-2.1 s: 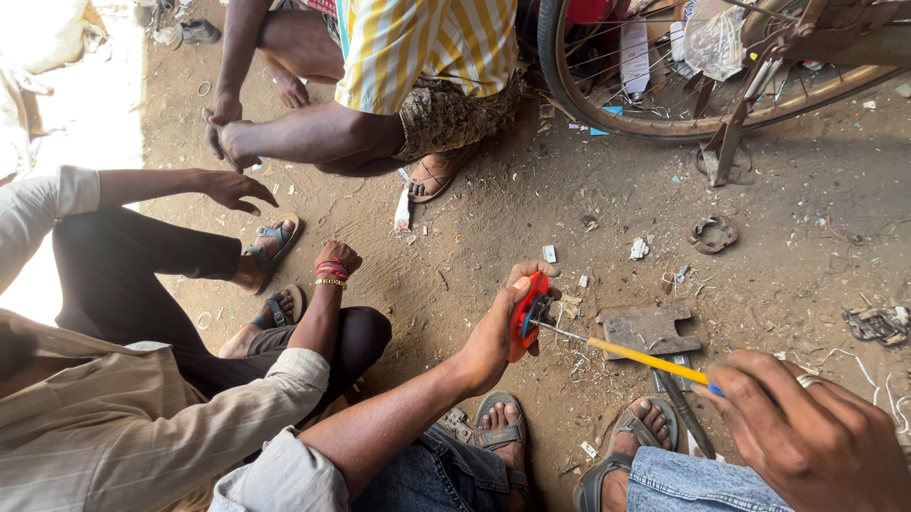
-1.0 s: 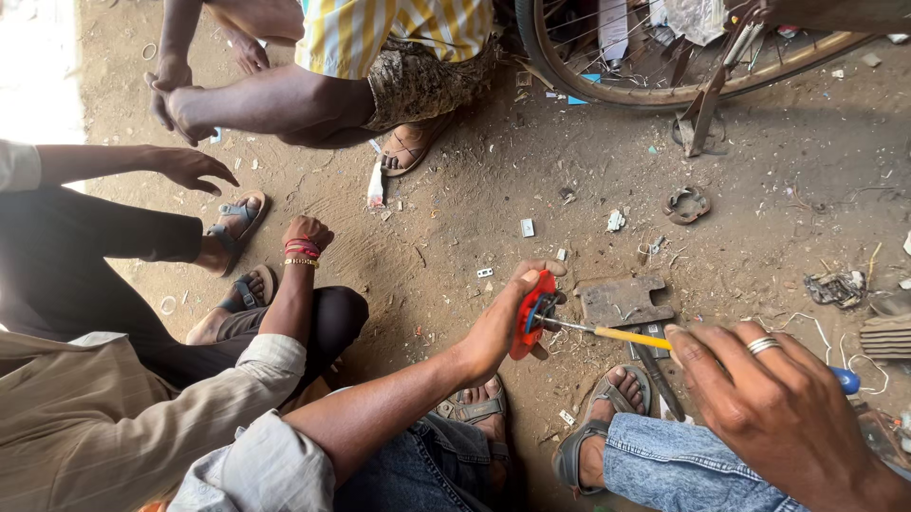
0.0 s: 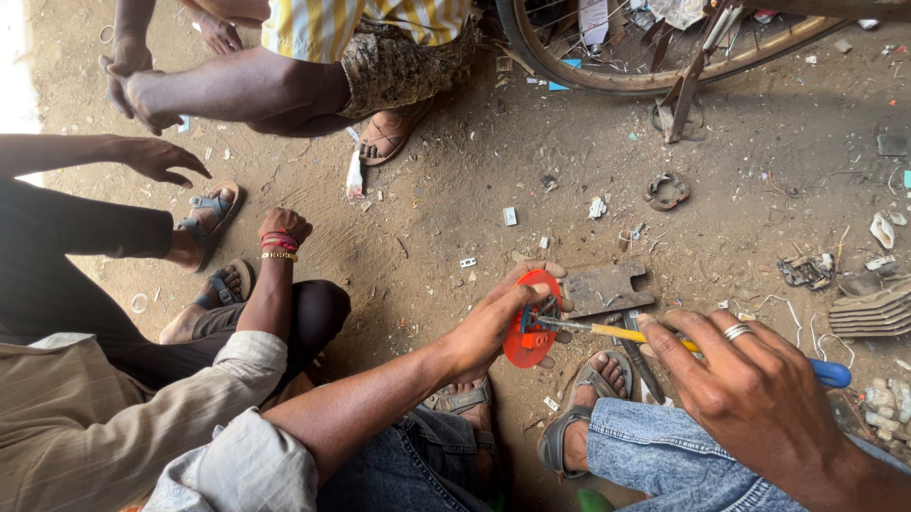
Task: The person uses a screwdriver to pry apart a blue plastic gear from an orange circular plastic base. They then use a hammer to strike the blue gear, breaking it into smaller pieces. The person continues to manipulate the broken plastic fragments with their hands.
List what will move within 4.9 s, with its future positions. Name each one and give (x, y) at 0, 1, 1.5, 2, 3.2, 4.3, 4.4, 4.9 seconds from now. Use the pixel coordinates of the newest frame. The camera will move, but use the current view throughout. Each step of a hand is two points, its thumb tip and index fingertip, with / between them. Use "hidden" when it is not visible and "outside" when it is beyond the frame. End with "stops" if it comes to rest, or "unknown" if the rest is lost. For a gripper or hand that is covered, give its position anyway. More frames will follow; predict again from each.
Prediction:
screwdriver with yellow shaft and blue handle: (680, 343) (620, 345) (627, 344) (621, 349) (621, 361) (626, 363) (621, 350) (611, 349)
orange circular plastic base: (531, 319) (570, 353) (573, 353) (571, 357) (576, 361) (575, 362) (575, 360) (569, 336)
blue plastic gear: (537, 316) (571, 341) (573, 340) (574, 345) (574, 348) (577, 346) (575, 343) (570, 325)
left hand: (539, 291)/(559, 278) (565, 293)/(601, 312) (567, 294)/(602, 316) (567, 293)/(604, 312) (569, 296)/(608, 319) (576, 291)/(619, 316) (573, 290)/(617, 304) (561, 273)/(602, 276)
right hand: (682, 366)/(656, 320) (593, 357)/(585, 335) (588, 359)/(589, 337) (590, 363)/(582, 341) (610, 360)/(585, 345) (596, 359)/(583, 340) (601, 355)/(587, 336) (618, 340)/(577, 328)

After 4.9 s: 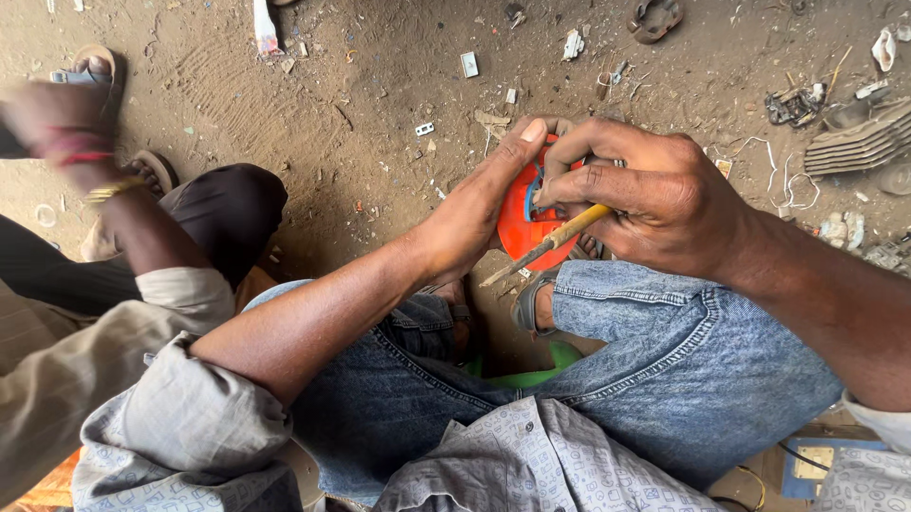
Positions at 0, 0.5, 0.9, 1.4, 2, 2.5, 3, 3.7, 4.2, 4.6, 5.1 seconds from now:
screwdriver with yellow shaft and blue handle: (587, 218) (604, 198) (599, 209) (640, 122) (649, 92) (600, 162) outside (651, 176) (622, 191) stops
orange circular plastic base: (538, 210) (542, 216) (545, 225) (449, 124) (434, 113) (442, 111) (473, 125) (453, 148) (442, 148) stops
blue plastic gear: (538, 196) (543, 197) (546, 209) (451, 113) (438, 101) (447, 101) (481, 118) (462, 142) (453, 146) stops
left hand: (524, 133)/(574, 134) (532, 135)/(580, 134) (532, 139)/(576, 143) (375, 54)/(437, 48) (365, 39)/(429, 28) (386, 36)/(449, 41) (401, 48)/(494, 40) (385, 96)/(476, 56) (390, 116)/(471, 56) (407, 122)/(478, 60) (429, 138)/(482, 63)
right hand: (594, 206)/(546, 198) (562, 210)/(561, 182) (562, 217)/(560, 186) (603, 144)/(602, 118) (625, 111)/(625, 95) (586, 167)/(592, 159) (725, 55)/(748, 4) (687, 223)/(687, 173) (682, 228)/(668, 188) (679, 231)/(665, 192) (675, 235)/(660, 197)

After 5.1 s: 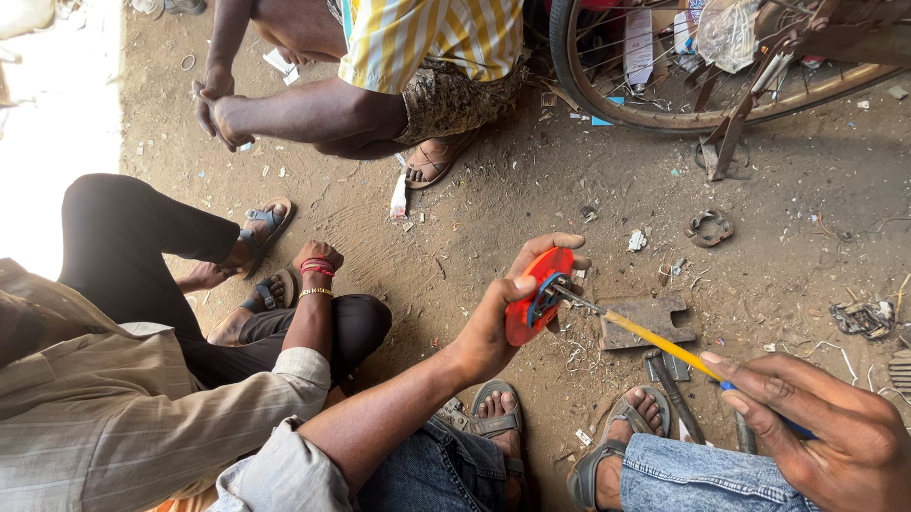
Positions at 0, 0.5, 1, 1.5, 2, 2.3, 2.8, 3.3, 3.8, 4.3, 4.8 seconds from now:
screwdriver with yellow shaft and blue handle: (680, 353) (679, 374) (692, 372) (695, 372) (712, 368) (715, 369) (725, 345) (628, 363) (637, 358) (633, 355) (624, 371)
orange circular plastic base: (538, 296) (540, 311) (543, 319) (543, 325) (554, 343) (566, 354) (576, 364) (605, 378) (615, 378) (619, 375) (625, 376)
blue plastic gear: (547, 297) (545, 318) (553, 320) (551, 325) (564, 339) (575, 351) (584, 356) (611, 371) (622, 370) (623, 371) (631, 363)
left hand: (534, 287)/(575, 239) (546, 304)/(575, 279) (542, 297)/(573, 281) (544, 293)/(575, 294) (555, 307)/(590, 310) (566, 316)/(613, 313) (566, 318)/(629, 316) (590, 325)/(629, 342) (600, 351)/(622, 343) (611, 352)/(629, 331) (610, 359)/(635, 332)
right hand: (735, 404)/(719, 366) (717, 421)/(705, 389) (730, 409)/(740, 367) (743, 412)/(744, 368) (768, 405)/(749, 366) (763, 407)/(732, 360) (726, 365)/(734, 345) (633, 379)/(629, 354) (640, 374)/(643, 346) stops

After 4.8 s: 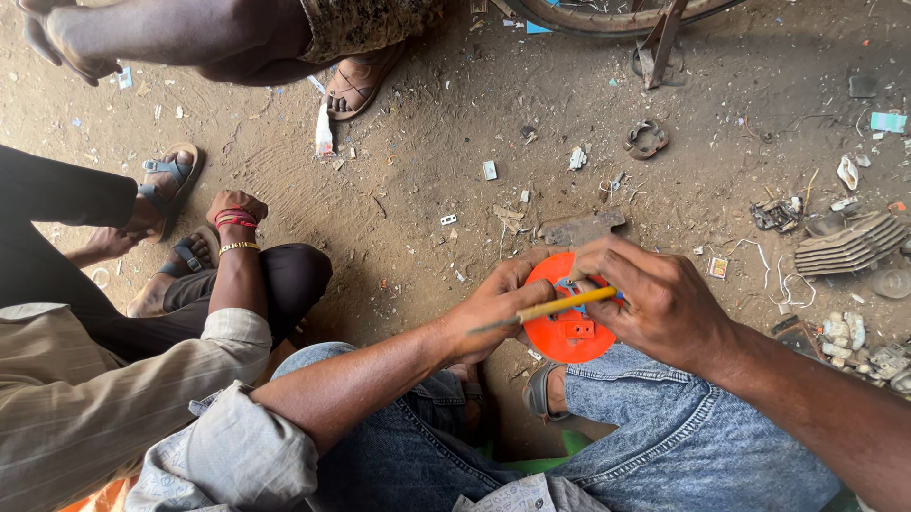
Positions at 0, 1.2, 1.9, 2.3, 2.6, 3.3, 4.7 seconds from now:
screwdriver with yellow shaft and blue handle: (567, 303) (600, 259) (637, 230) (636, 227) (632, 225) (576, 296) (655, 213)
orange circular plastic base: (569, 309) (559, 300) (551, 297) (549, 297) (551, 297) (530, 277) (477, 245)
blue plastic gear: (574, 294) (570, 285) (598, 263) (600, 265) (600, 265) (562, 337) (639, 271)
left hand: (554, 294)/(578, 264) (530, 272)/(549, 255) (519, 276)/(555, 254) (518, 274)/(550, 256) (525, 272)/(554, 254) (497, 264)/(506, 245) (434, 236)/(458, 228)
right hand: (585, 299)/(590, 277) (583, 281)/(582, 267) (616, 263)/(616, 242) (618, 264)/(617, 239) (618, 262)/(618, 245) (571, 325)/(558, 304) (657, 256)/(638, 242)

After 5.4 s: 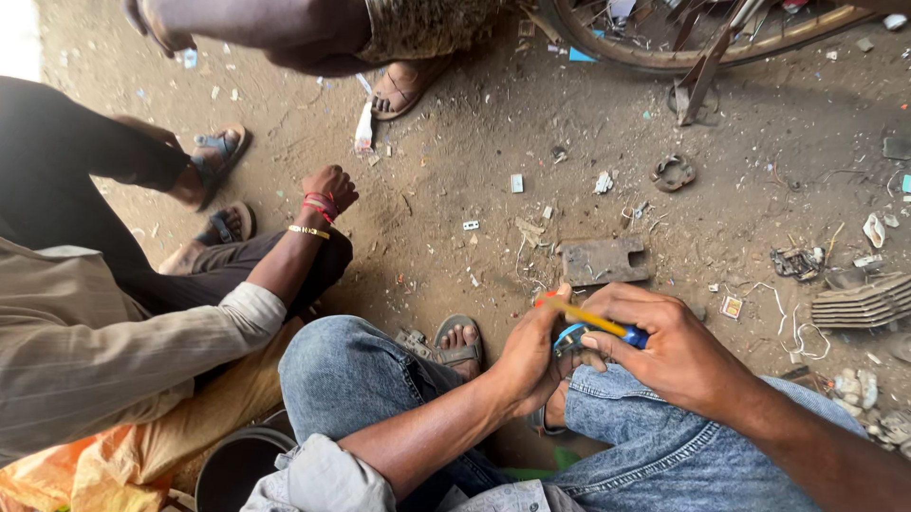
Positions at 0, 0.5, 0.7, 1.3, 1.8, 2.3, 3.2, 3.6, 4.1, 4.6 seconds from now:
screwdriver with yellow shaft and blue handle: (592, 319) (582, 329) (580, 329) (575, 326) (566, 339) (560, 346) (616, 283) (607, 323) (602, 330) (618, 296)
blue plastic gear: (572, 340) (575, 347) (574, 348) (572, 349) (572, 356) (569, 344) (564, 319) (567, 351) (576, 364) (579, 328)
left hand: (557, 289)/(590, 309) (564, 303)/(593, 323) (565, 304)/(596, 320) (555, 306)/(585, 316) (559, 310)/(577, 317) (540, 300)/(582, 311) (543, 296)/(572, 300) (539, 298)/(575, 314) (580, 332)/(604, 350) (540, 309)/(579, 317)
right hand: (587, 346)/(578, 321) (582, 351)/(573, 327) (578, 352)/(572, 330) (571, 358)/(566, 329) (577, 359)/(563, 330) (570, 359)/(556, 335) (588, 348)/(586, 288) (599, 366)/(591, 338) (595, 366)/(601, 354) (600, 348)/(607, 325)

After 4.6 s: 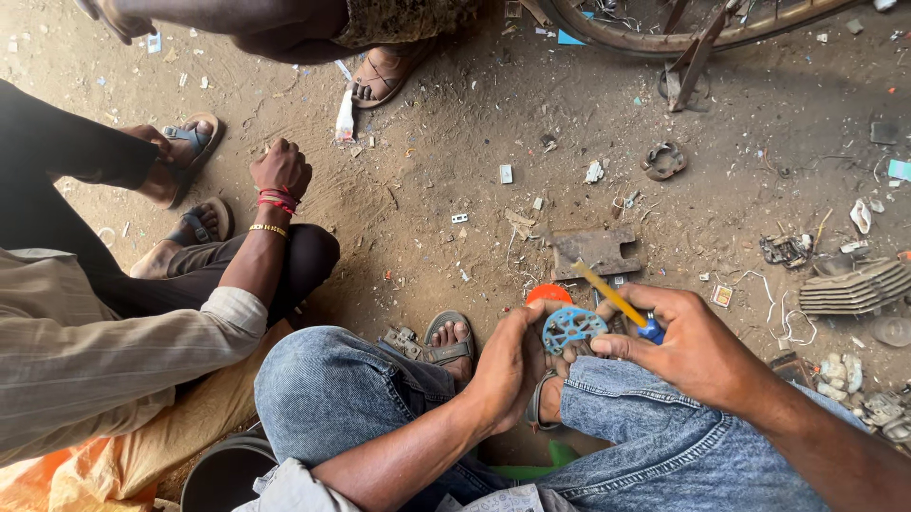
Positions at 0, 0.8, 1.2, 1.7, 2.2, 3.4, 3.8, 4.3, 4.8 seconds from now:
screwdriver with yellow shaft and blue handle: (612, 296) (610, 302) (611, 315) (609, 311) (619, 298) (592, 332) (588, 325) (599, 316) (633, 268)
blue plastic gear: (572, 329) (582, 331) (597, 339) (601, 338) (586, 334) (577, 360) (572, 363) (572, 340) (595, 311)
left hand: (533, 309)/(572, 317) (576, 341)/(583, 329) (568, 336)/(582, 338) (575, 342)/(581, 344) (570, 339)/(568, 319) (554, 329)/(569, 334) (553, 321)/(567, 326) (549, 325)/(572, 325) (577, 342)/(581, 319)
right hand: (594, 349)/(600, 325) (583, 347)/(596, 320) (595, 352)/(592, 328) (590, 348)/(590, 326) (599, 337)/(595, 312) (586, 358)/(575, 341) (585, 352)/(577, 330) (585, 338)/(575, 318) (611, 320)/(610, 301)

